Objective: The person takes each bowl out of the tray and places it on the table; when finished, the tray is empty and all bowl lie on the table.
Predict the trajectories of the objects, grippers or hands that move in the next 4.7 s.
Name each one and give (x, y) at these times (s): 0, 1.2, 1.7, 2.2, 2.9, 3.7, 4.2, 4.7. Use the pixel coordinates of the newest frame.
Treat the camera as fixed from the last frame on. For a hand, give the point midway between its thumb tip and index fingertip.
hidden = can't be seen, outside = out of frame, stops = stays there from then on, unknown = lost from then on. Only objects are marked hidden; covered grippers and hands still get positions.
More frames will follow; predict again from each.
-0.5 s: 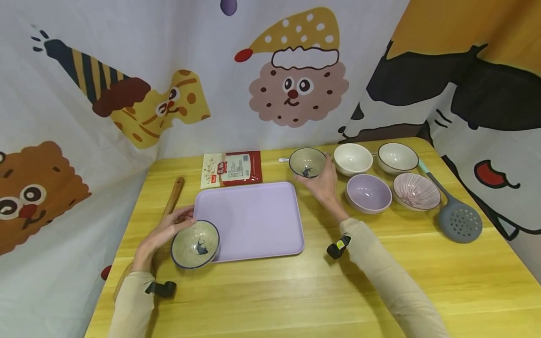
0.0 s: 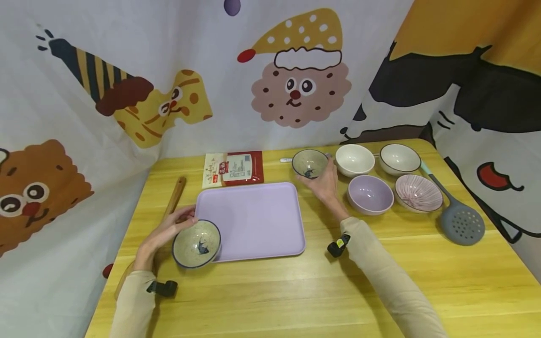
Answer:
beige bowl with blue rim and fish motif: (196, 244) (196, 244) (196, 244) (195, 244) (210, 220) (274, 194) (303, 197) (317, 202)
right hand: (315, 164) (228, 208) (198, 243) (197, 245) (214, 219) (277, 194) (308, 197) (322, 203)

